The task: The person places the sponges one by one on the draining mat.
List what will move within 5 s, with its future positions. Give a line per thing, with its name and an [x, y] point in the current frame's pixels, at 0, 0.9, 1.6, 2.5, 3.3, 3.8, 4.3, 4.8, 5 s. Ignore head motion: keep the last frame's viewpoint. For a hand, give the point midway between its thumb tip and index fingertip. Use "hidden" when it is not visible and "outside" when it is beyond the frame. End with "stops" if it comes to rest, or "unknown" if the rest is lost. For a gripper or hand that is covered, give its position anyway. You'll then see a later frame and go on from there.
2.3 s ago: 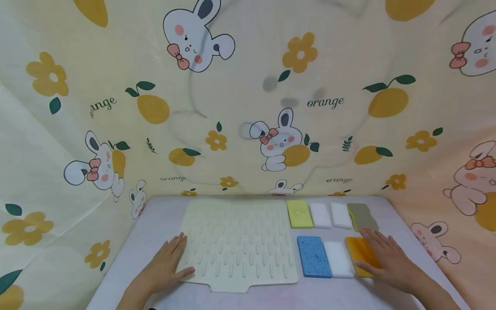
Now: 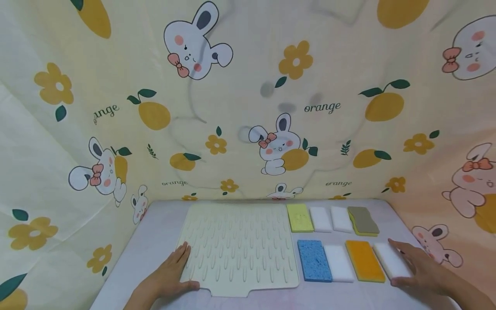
white sponge: [392, 261] [368, 240] [331, 230] [285, 225] [260, 222] [246, 222] [234, 222] [225, 220] [221, 218]
right hand: [393, 260] [370, 242] [332, 228] [287, 224] [263, 221] [249, 221] [236, 221] [227, 219] [223, 217]

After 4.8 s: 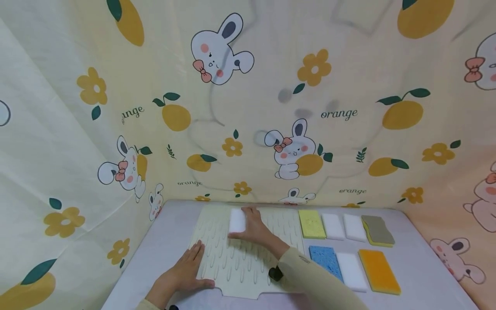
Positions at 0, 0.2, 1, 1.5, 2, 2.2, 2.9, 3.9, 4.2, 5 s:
white sponge: [238, 221] [234, 219] [226, 217] [222, 216] stops
right hand: [240, 220] [236, 219] [229, 216] [226, 214] [225, 213] [224, 214] [225, 215] [235, 214] [243, 217] [270, 222]

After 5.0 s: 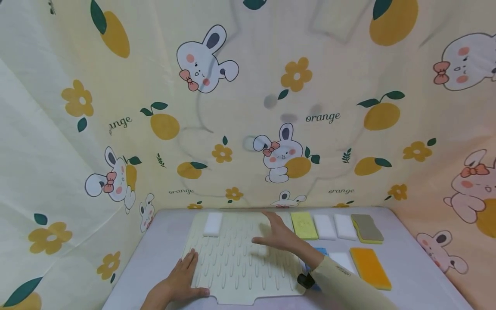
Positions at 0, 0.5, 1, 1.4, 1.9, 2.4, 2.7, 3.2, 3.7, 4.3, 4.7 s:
orange sponge: [370, 269] [370, 269] [370, 269] [370, 269] [370, 269] [370, 269] [370, 269] [370, 269] [370, 269] [370, 267] [367, 258]
right hand: [262, 225] [280, 229] [301, 234] [319, 240] [342, 245] [357, 253] [362, 258] [367, 262] [374, 266] [373, 265] [373, 257]

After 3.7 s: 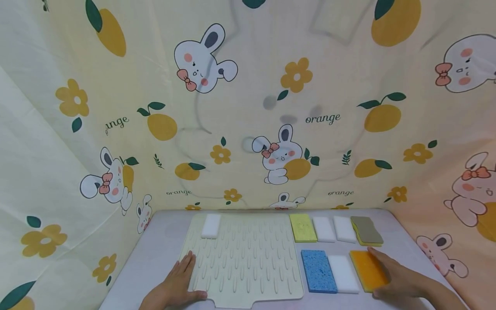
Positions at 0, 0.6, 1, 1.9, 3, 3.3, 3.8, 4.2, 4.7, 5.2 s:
orange sponge: [370, 270] [370, 270] [367, 262] [332, 246] [287, 235] [280, 233] [266, 229] [257, 229] [245, 228] [240, 227]
right hand: [373, 268] [373, 268] [373, 260] [336, 245] [293, 234] [285, 232] [272, 228] unknown

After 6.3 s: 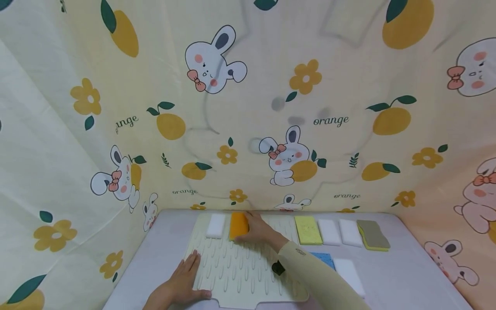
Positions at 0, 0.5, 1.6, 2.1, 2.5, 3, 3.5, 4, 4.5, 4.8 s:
right hand: [244, 225] [244, 226] [266, 227] [280, 228] [294, 227] [317, 230] [340, 233] [358, 234] [368, 236] [372, 236]

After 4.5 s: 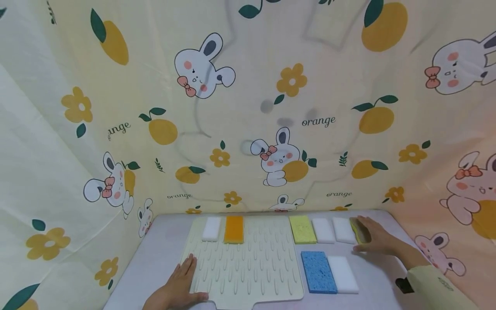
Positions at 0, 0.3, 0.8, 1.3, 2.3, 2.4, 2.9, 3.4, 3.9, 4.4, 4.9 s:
gray and yellow scouring sponge: [361, 231] [361, 231] [361, 231] [361, 230] [363, 232] [363, 233] [366, 232] [361, 229] [350, 228] [337, 227] [321, 228]
right hand: [360, 233] [364, 232] [362, 231] [362, 230] [367, 233] [367, 233] [371, 232] [366, 229] [356, 226] [341, 226] [324, 227]

